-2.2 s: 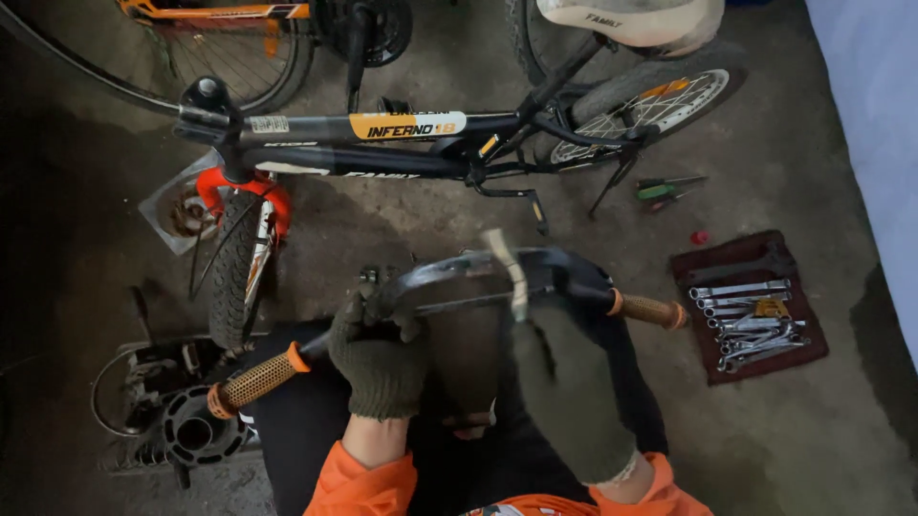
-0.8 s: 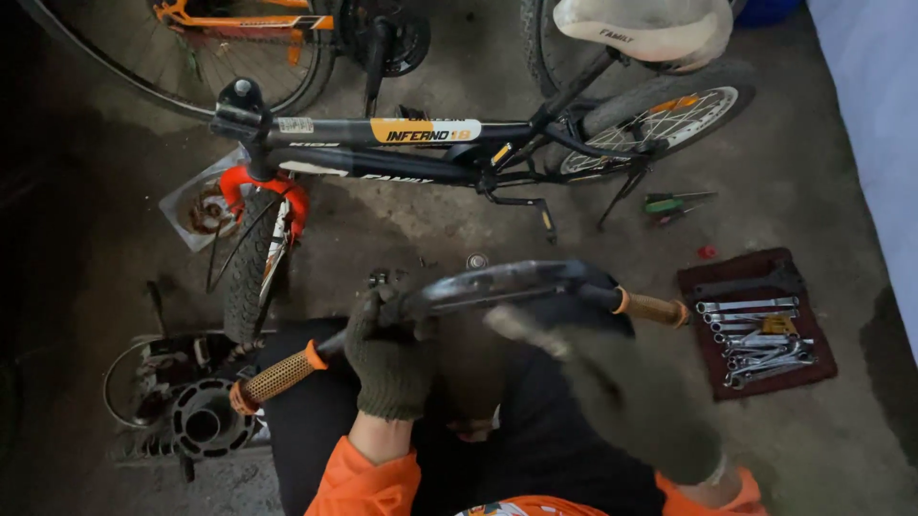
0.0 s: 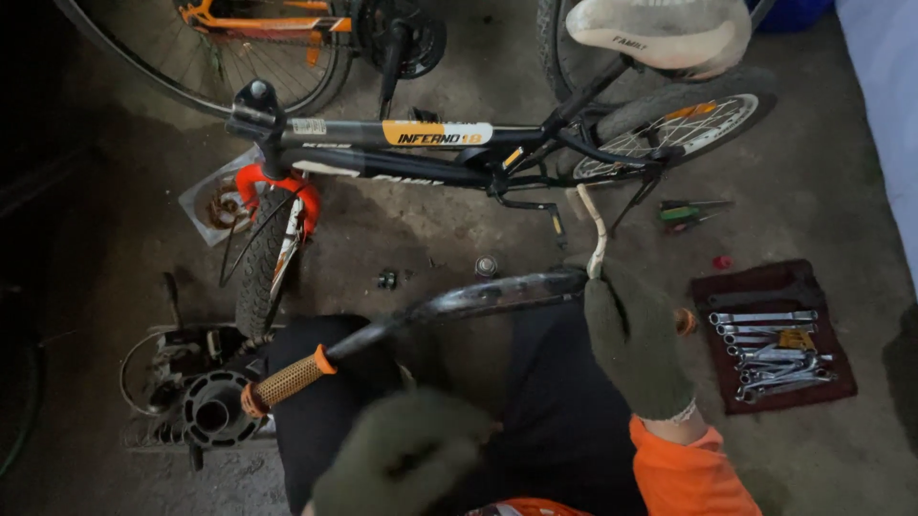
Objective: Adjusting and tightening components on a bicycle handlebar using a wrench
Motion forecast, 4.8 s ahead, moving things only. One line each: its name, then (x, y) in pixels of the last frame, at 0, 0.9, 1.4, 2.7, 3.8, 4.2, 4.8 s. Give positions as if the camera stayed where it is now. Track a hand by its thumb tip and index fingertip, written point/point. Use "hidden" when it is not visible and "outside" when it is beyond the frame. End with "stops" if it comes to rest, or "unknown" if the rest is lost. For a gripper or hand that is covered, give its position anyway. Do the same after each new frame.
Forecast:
black handlebar with orange grips: (495, 292) (484, 269) (492, 271) (484, 228) (486, 238) (491, 242) (491, 244)
worn white toothbrush: (601, 236) (531, 293) (514, 306) (487, 264) (512, 267) (559, 250) (476, 302)
left hand: (464, 455)/(475, 422) (460, 302)/(468, 259) (459, 306)/(465, 263) (446, 262)/(440, 225) (448, 284)/(444, 236) (448, 290)/(444, 244) (454, 295)/(446, 244)
right hand: (594, 285)/(588, 297) (535, 347)/(533, 289) (528, 360)/(525, 336) (504, 304)/(500, 286) (511, 319)/(511, 301) (543, 304)/(550, 269) (485, 342)/(480, 324)

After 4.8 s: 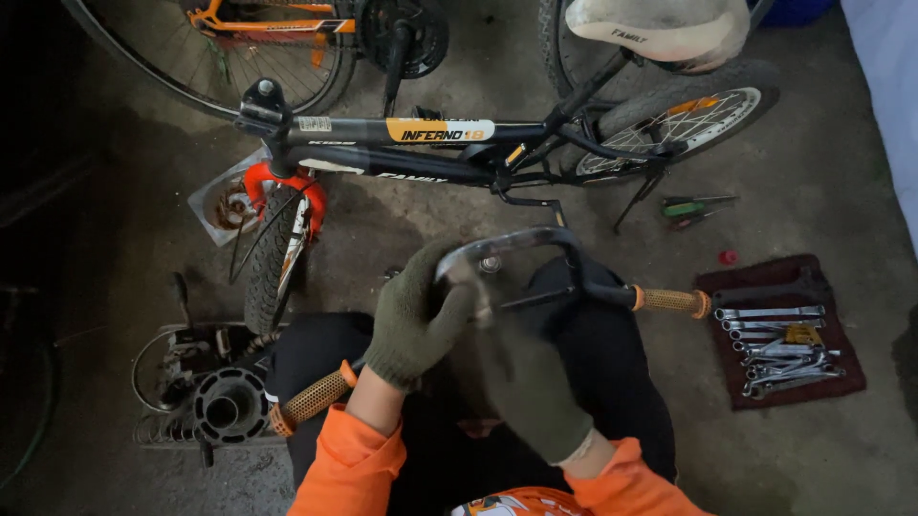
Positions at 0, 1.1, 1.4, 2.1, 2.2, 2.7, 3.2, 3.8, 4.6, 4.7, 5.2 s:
black handlebar with orange grips: (496, 244) (505, 251) (502, 253) (471, 256) (468, 261) (491, 256) (496, 267) (473, 260) (468, 263) (464, 267) (448, 236)
worn white toothbrush: (482, 301) (499, 322) (562, 290) (522, 332) (553, 323) (543, 291) (543, 298) (533, 285) (507, 290) (492, 298) (418, 361)
left hand: (459, 293)/(452, 244) (458, 290)/(453, 246) (453, 288)/(461, 246) (414, 300)/(415, 266) (417, 302)/(415, 269) (496, 283)/(491, 241) (481, 294)/(498, 250) (459, 299)/(458, 248) (463, 291)/(459, 250) (467, 293)/(460, 250) (459, 266)/(441, 226)
right hand: (491, 340)/(486, 323) (534, 345)/(505, 336) (556, 337)/(529, 330) (551, 385)/(540, 372) (571, 382)/(559, 353) (546, 348)/(550, 292) (545, 354)/(547, 306) (536, 342)/(547, 289) (515, 348)/(516, 287) (505, 349)/(503, 290) (398, 389)/(408, 354)

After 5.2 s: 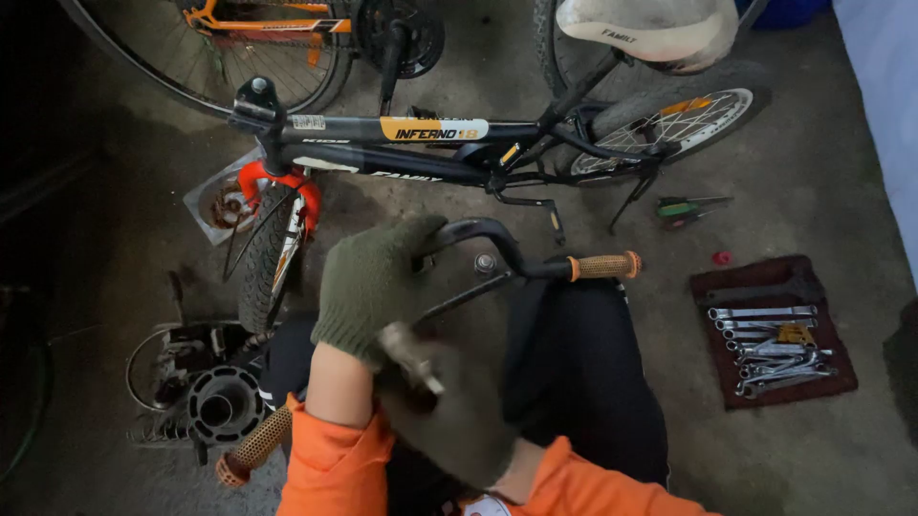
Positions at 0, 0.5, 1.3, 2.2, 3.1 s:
black handlebar with orange grips: (445, 235) (446, 234) (447, 249) (451, 256) (454, 261)
worn white toothbrush: (413, 360) (404, 350) (516, 248) (519, 268) (480, 296)
left hand: (455, 265)/(438, 225) (458, 263)/(442, 228) (464, 262)/(445, 243) (464, 271)/(446, 244) (464, 282)/(447, 253)
right hand: (393, 388)/(404, 352) (388, 385)/(407, 351) (502, 293)/(512, 266) (499, 316)/(508, 288) (473, 328)/(477, 304)

